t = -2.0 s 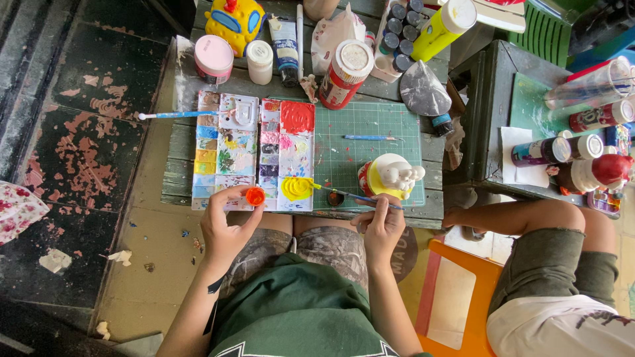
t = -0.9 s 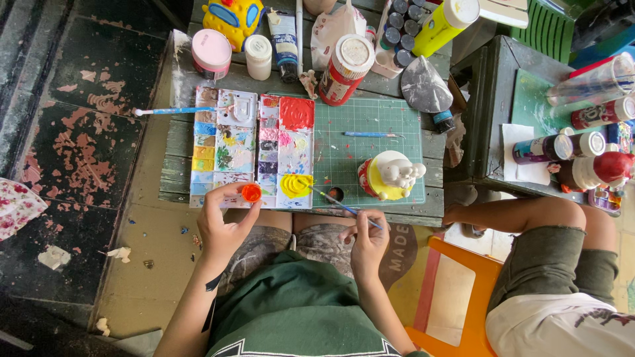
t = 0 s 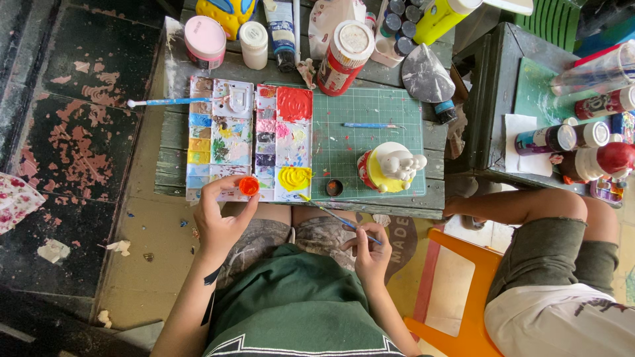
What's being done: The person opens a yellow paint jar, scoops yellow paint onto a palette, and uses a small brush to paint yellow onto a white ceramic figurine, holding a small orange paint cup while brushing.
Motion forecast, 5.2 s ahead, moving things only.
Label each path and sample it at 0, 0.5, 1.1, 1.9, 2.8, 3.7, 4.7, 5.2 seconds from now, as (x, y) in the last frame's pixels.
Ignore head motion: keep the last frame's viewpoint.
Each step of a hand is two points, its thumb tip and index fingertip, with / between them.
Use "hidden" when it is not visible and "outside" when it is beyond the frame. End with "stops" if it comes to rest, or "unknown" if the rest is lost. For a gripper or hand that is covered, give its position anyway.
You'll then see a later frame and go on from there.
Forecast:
small blue-handled paintbrush with yellow tip: (340, 219) (346, 225) (335, 221) (343, 216) (353, 222) (341, 229) (426, 134) outside
small orange paint cup: (248, 185) (249, 185) (249, 186) (250, 185) (249, 185) (248, 184) (249, 188) (237, 174)
left hand: (256, 194)/(230, 183) (256, 194)/(231, 183) (257, 193)/(231, 182) (258, 193)/(232, 182) (256, 194)/(231, 183) (256, 193)/(230, 182) (256, 192)/(233, 182) (249, 184)/(222, 172)
right hand: (360, 230)/(360, 230) (367, 240)/(367, 237) (353, 239)/(351, 235) (366, 227)/(361, 224) (375, 233)/(371, 230) (357, 245)/(354, 240) (454, 153)/(458, 152) outside

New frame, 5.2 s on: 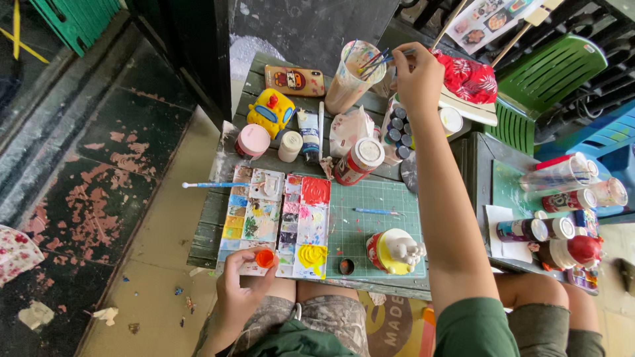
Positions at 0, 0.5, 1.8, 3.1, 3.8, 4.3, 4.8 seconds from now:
small blue-handled paintbrush with yellow tip: (387, 60) (415, 73) (339, 300) (311, 301) (339, 281) (342, 288) (343, 287)
small orange paint cup: (265, 258) (271, 268) stops
left hand: (274, 267)/(252, 256) (276, 271)/(257, 262) stops
right hand: (394, 44)/(395, 45) (437, 61)/(434, 64) (370, 313)/(366, 307) (319, 310)/(324, 306) (376, 282)/(368, 282) (363, 301)/(360, 297) (364, 296)/(359, 292)

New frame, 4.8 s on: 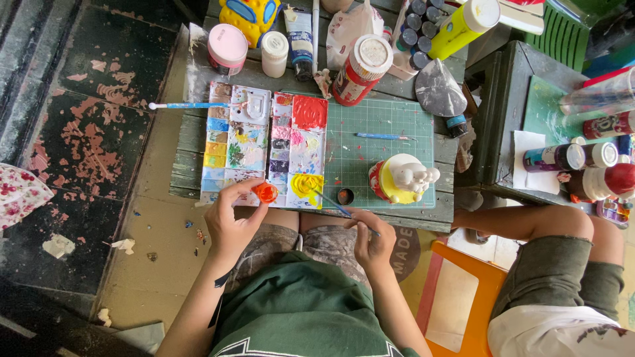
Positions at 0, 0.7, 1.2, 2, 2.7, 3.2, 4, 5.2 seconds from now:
small blue-handled paintbrush with yellow tip: (343, 210) (352, 200) (349, 196) (351, 209) (339, 209) (347, 202) (331, 198) (339, 202)
right hand: (366, 219)/(361, 215) (374, 208)/(366, 207) (364, 202)/(361, 198) (379, 211)/(371, 209) (363, 217)/(356, 213) (364, 205)/(356, 202) (353, 199)/(343, 195) (364, 204)/(356, 201)

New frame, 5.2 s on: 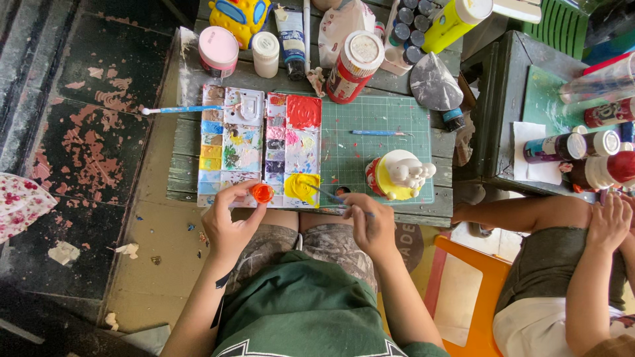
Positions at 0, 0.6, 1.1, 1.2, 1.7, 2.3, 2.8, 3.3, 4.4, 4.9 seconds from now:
small blue-handled paintbrush with yellow tip: (337, 199) (327, 192) (336, 178) (334, 179) (340, 179) (339, 205) (335, 211) (338, 200) (340, 207) (337, 205)
right hand: (362, 200)/(354, 198) (344, 196)/(336, 190) (346, 175)/(346, 175) (346, 176)/(346, 175) (353, 172)/(351, 172) (362, 201)/(353, 199) (355, 212)/(349, 210) (355, 204)/(348, 202) (362, 206)/(353, 204) (355, 202)/(344, 201)

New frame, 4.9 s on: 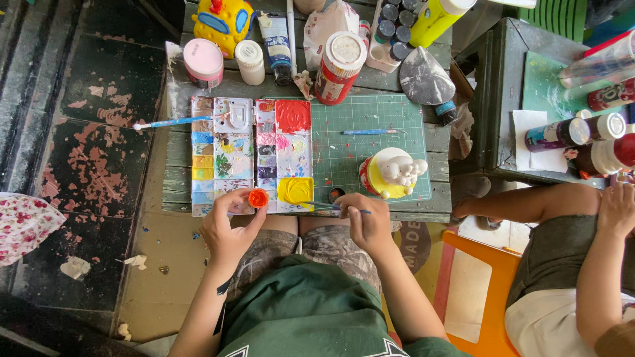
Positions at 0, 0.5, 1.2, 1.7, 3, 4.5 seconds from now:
small blue-handled paintbrush with yellow tip: (332, 206) (330, 207) (338, 194) (343, 199) (329, 192) (346, 208)
right hand: (350, 202)/(339, 201) (346, 203)/(338, 201) (353, 197)/(343, 195) (355, 198)/(345, 198) (344, 193)/(335, 190) (368, 204)/(361, 205)

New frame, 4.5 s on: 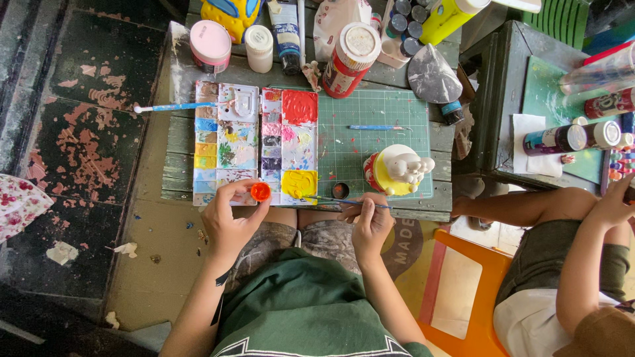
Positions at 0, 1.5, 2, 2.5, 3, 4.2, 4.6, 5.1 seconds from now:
small blue-handled paintbrush with yellow tip: (346, 202) (348, 200) (328, 202) (330, 200) (339, 191) (353, 192) (348, 194) (356, 202)
right hand: (369, 199)/(361, 200) (372, 210)/(364, 207) (346, 204)/(337, 201) (344, 197)/(337, 195) (350, 190)/(349, 189) (374, 196)/(366, 194) (367, 199)/(360, 196) (372, 208)/(366, 204)

